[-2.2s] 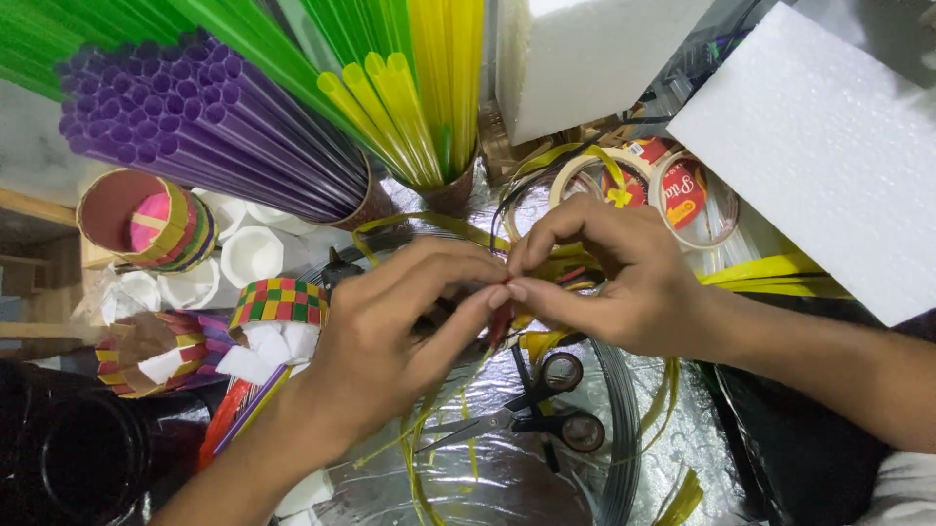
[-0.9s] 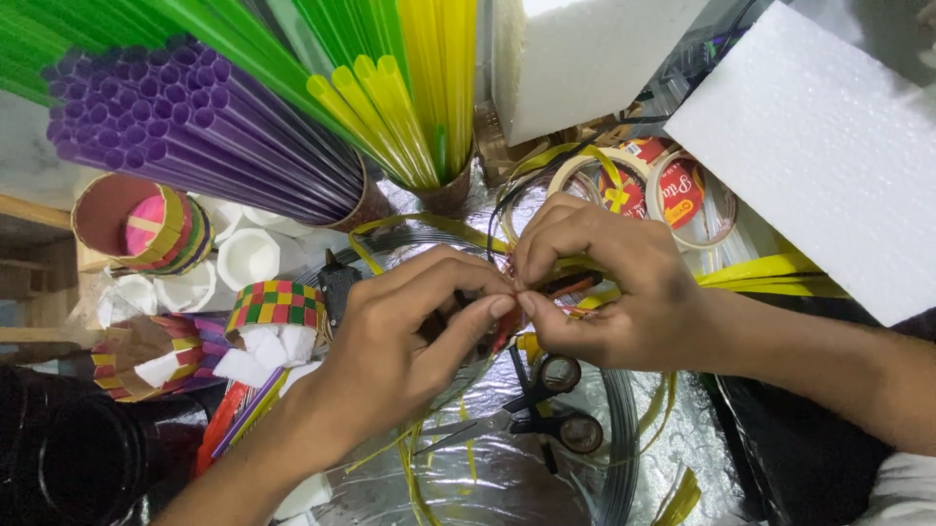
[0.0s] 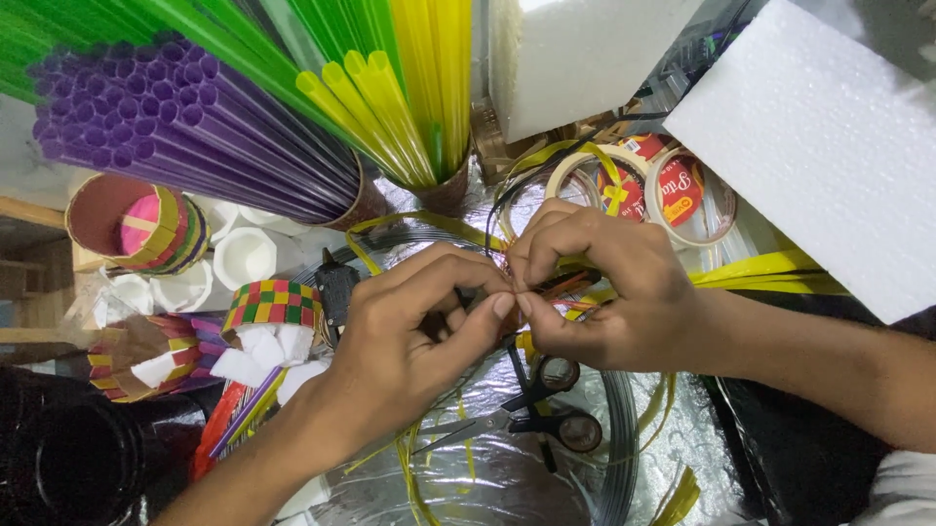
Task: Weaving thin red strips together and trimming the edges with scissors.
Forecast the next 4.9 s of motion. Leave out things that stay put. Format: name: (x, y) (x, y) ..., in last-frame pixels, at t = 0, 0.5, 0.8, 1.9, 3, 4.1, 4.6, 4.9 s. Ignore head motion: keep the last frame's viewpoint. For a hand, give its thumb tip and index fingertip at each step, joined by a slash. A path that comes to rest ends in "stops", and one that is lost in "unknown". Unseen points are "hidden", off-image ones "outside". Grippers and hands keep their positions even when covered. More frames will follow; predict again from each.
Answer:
thin red plastic strips: (509, 283) (505, 314) (472, 300) (511, 300) (516, 290) (463, 287) (449, 271) (498, 294)
left hand: (504, 302)/(505, 298) (492, 293)/(493, 294) (454, 262)/(451, 262) (496, 306)/(497, 293) (510, 314)/(512, 304) (429, 238)/(428, 241) (416, 238)/(411, 238) (485, 288)/(485, 281)
right hand: (515, 296)/(536, 278) (518, 329)/(551, 332) (526, 426)/(524, 429) (508, 315)/(532, 301) (517, 312)/(541, 288) (544, 420)/(552, 419) (565, 413)/(575, 406) (579, 328)/(624, 335)

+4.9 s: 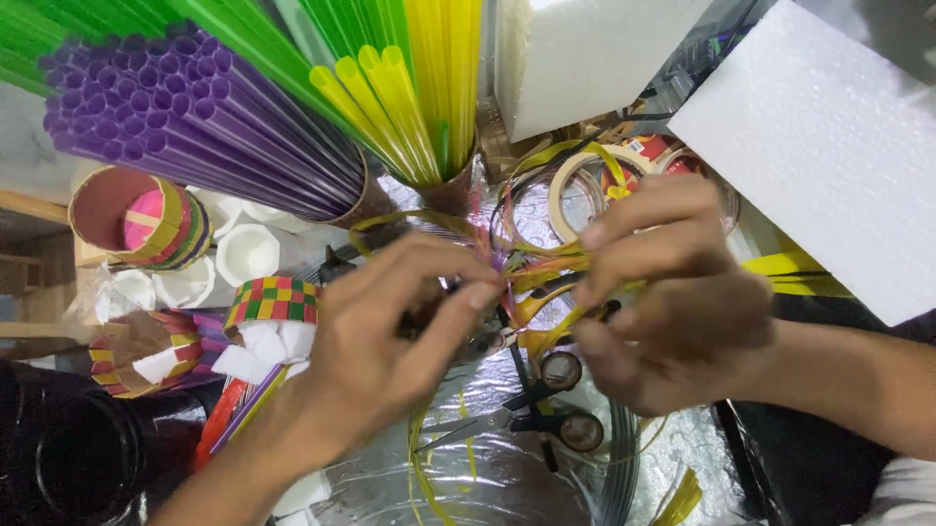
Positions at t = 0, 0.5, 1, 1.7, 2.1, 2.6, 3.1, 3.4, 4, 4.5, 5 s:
thin red plastic strips: (505, 292) (522, 298) (522, 298) (520, 300) (488, 304) (457, 278) (522, 297) (524, 297) (524, 297) (524, 301) (526, 309)
left hand: (492, 287)/(491, 279) (513, 317)/(518, 304) (510, 314)/(515, 307) (517, 325)/(515, 313) (469, 282)/(467, 277) (419, 240)/(416, 239) (500, 308)/(501, 294) (506, 307)/(509, 297) (513, 308)/(513, 294) (514, 309)/(516, 299) (520, 320)/(518, 295)
right hand: (586, 326)/(631, 335) (531, 322)/(559, 315) (530, 327)/(565, 309) (519, 332)/(555, 322) (529, 408)/(541, 388) (543, 467)/(540, 469) (529, 309)/(565, 308) (527, 312)/(551, 303) (522, 311)/(548, 291) (521, 317)/(571, 332) (530, 314)/(591, 335)

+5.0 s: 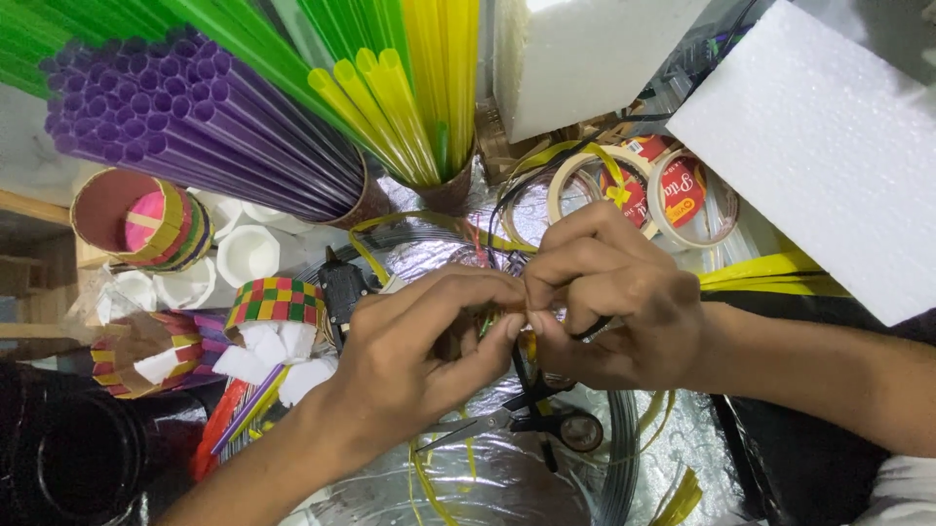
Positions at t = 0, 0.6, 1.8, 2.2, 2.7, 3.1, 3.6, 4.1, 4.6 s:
thin red plastic strips: (524, 310) (518, 314) (461, 277) (503, 298) (523, 310) (521, 308) (525, 310) (514, 315) (521, 311)
left hand: (518, 321)/(516, 296) (514, 321)/(509, 320) (431, 246)/(432, 246) (479, 292)/(481, 288) (511, 319)/(509, 302) (511, 315)/(511, 302) (512, 317)/(509, 305) (499, 307)/(496, 295) (512, 317)/(504, 304)
right hand: (528, 315)/(589, 335) (519, 338)/(578, 350) (548, 466)/(532, 468) (542, 303)/(574, 315) (522, 319)/(557, 317) (521, 313)/(561, 305) (519, 321)/(571, 334) (513, 323)/(539, 298) (522, 317)/(551, 291)

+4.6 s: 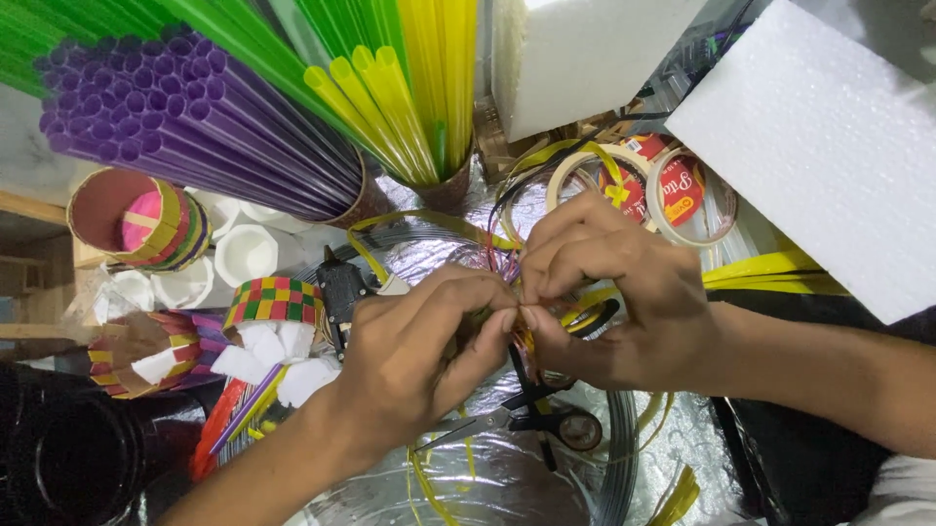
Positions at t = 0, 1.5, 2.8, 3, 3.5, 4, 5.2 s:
left hand: (510, 316)/(502, 303) (506, 331)/(495, 342) (499, 320)/(492, 315) (494, 317)/(483, 314) (502, 320)/(493, 313) stops
right hand: (521, 316)/(549, 290) (511, 336)/(527, 287) (517, 323)/(537, 292) (523, 322)/(543, 306) (519, 318)/(525, 280) (521, 329)/(547, 310) (512, 312)/(523, 283)

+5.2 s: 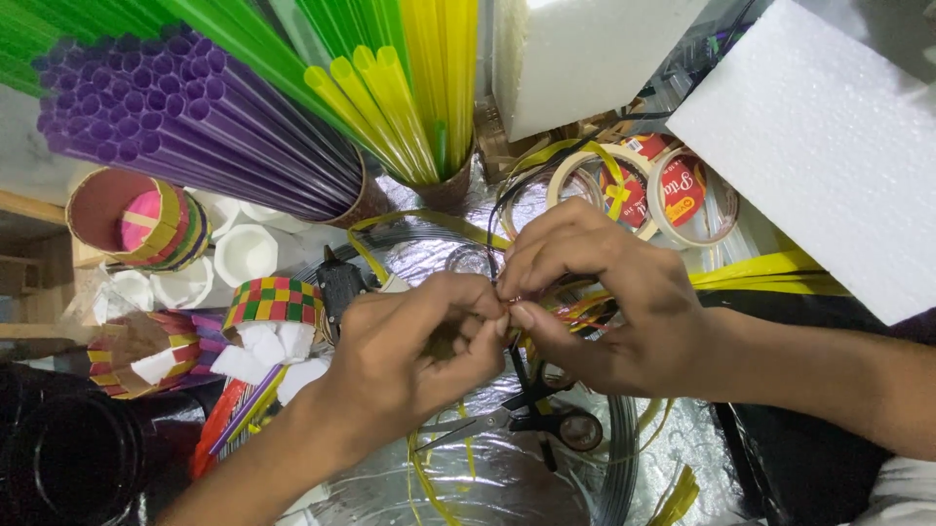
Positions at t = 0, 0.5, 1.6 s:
thin red plastic strips: (510, 302) (498, 297) (466, 296)
left hand: (505, 326)/(496, 311) (485, 304)/(477, 297) (419, 266)/(396, 264)
right hand: (514, 313)/(525, 283) (519, 327)/(551, 345) (531, 479)/(563, 447)

